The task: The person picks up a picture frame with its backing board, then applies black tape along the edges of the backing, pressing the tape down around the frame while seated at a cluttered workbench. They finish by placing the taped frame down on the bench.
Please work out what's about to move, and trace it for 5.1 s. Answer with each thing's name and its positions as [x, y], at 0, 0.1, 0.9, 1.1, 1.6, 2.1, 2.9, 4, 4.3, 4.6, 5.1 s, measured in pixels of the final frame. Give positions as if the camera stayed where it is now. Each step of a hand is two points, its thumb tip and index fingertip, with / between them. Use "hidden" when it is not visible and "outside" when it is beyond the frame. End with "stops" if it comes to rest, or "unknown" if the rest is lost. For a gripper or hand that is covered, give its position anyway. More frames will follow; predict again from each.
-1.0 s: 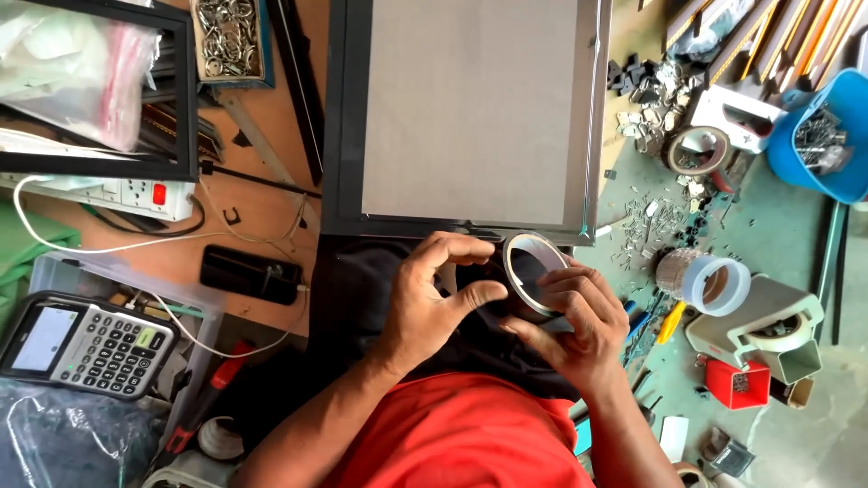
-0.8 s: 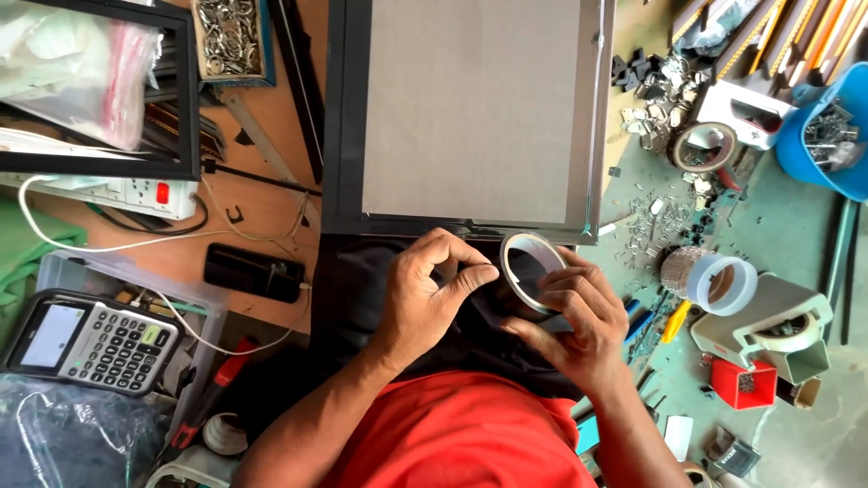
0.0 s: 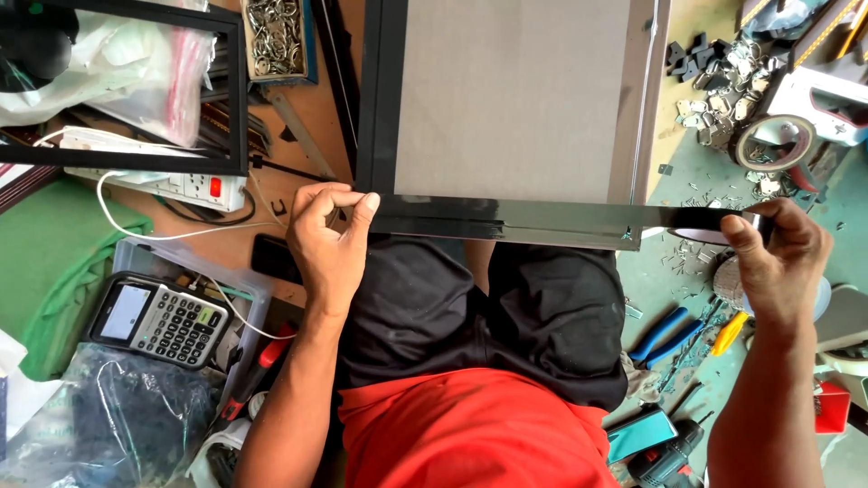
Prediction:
black picture frame with backing board: [513, 98] [513, 98] [513, 98] [513, 98] [501, 105] [503, 95] [502, 112] [485, 83] stops
black tape roll: [708, 225] [705, 227] [682, 230] [661, 227] [630, 226] hidden hidden hidden hidden [663, 247] [685, 246]
slim silver cutter knife: [654, 226] [654, 226] [654, 226] [654, 226] [654, 226] [654, 226] [654, 226] [654, 226] [657, 257] [716, 303] [672, 316]
left hand: [374, 198]/[362, 203] [375, 198]/[361, 202] [377, 199]/[360, 202] [374, 199]/[360, 199] [354, 192]/[352, 182] [345, 191]/[368, 179] [378, 193]/[380, 175] [672, 169]/[693, 139] [634, 238]/[641, 213] [678, 243]/[670, 239] [692, 238]/[689, 236]
right hand: [726, 223]/[737, 232] [721, 220]/[733, 231] [702, 227]/[717, 236] [672, 224]/[679, 235] [618, 244]/[666, 207] [411, 279]/[456, 195] [548, 259]/[610, 203] [620, 239]/[621, 256] [631, 263]/[627, 269] [685, 320]/[682, 310] [648, 331]/[649, 298]

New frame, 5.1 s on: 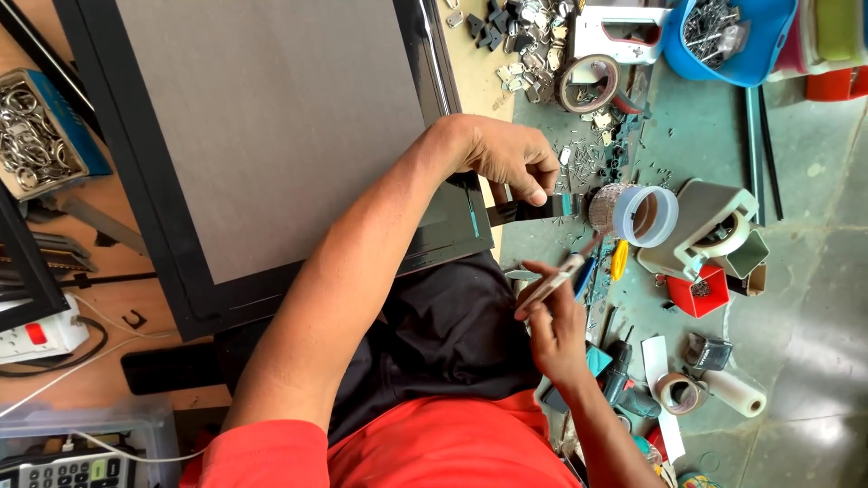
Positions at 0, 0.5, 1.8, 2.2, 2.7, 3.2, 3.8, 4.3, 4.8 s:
black picture frame with backing board: [269, 133] [269, 133] [269, 133] [282, 134] [297, 140] [328, 110] [353, 102] [307, 110] [357, 224]
black tape roll: [548, 206] [551, 207] [614, 212] [578, 263] stops
slim silver cutter knife: [555, 281] [512, 258] [539, 253] [539, 253] [539, 253] hidden hidden hidden hidden
crumpled grey rag: [547, 323] [547, 323] [547, 323] [547, 323] [587, 294] [401, 233] [127, 253] [122, 160] hidden
left hand: [543, 203]/[543, 199] [545, 206]/[544, 201] [573, 248]/[580, 235] [509, 239]/[508, 232] [372, 299]/[386, 313] [268, 288]/[337, 237] [296, 282]/[336, 253] [329, 276]/[339, 303] [247, 371]/[246, 326]
right hand: [541, 301]/[533, 269] [518, 300]/[524, 256] [610, 237]/[633, 176] [558, 303]/[595, 280] [599, 292]/[609, 275] [409, 221]/[412, 216] [127, 264]/[125, 247] [135, 132]/[99, 127] [105, 334]/[74, 323]

